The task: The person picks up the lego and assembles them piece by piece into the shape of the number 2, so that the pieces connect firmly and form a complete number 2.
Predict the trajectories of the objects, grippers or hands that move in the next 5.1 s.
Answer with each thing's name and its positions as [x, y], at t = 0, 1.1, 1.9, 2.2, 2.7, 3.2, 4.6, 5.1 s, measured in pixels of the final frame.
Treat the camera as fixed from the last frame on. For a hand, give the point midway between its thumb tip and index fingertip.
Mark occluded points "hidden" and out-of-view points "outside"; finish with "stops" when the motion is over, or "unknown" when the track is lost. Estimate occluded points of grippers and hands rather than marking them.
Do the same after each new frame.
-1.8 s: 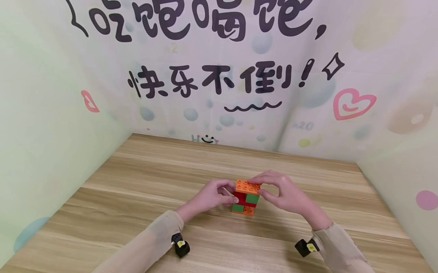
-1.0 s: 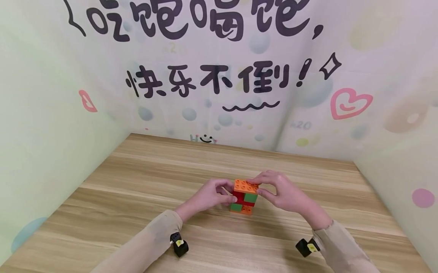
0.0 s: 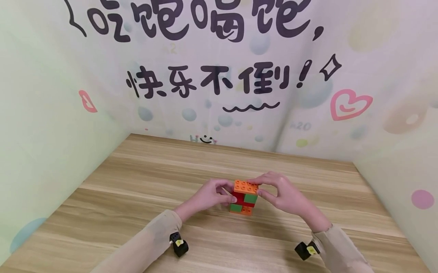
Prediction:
flat orange lego plate: [246, 187] [246, 179] [247, 176] [247, 174] [246, 172] stops
green, red and orange lego stack: [243, 202] [243, 196] [243, 195] [244, 193] [244, 191] [244, 190] stops
left hand: [236, 196] [237, 190] [238, 189] [237, 187] [234, 186] [234, 190] stops

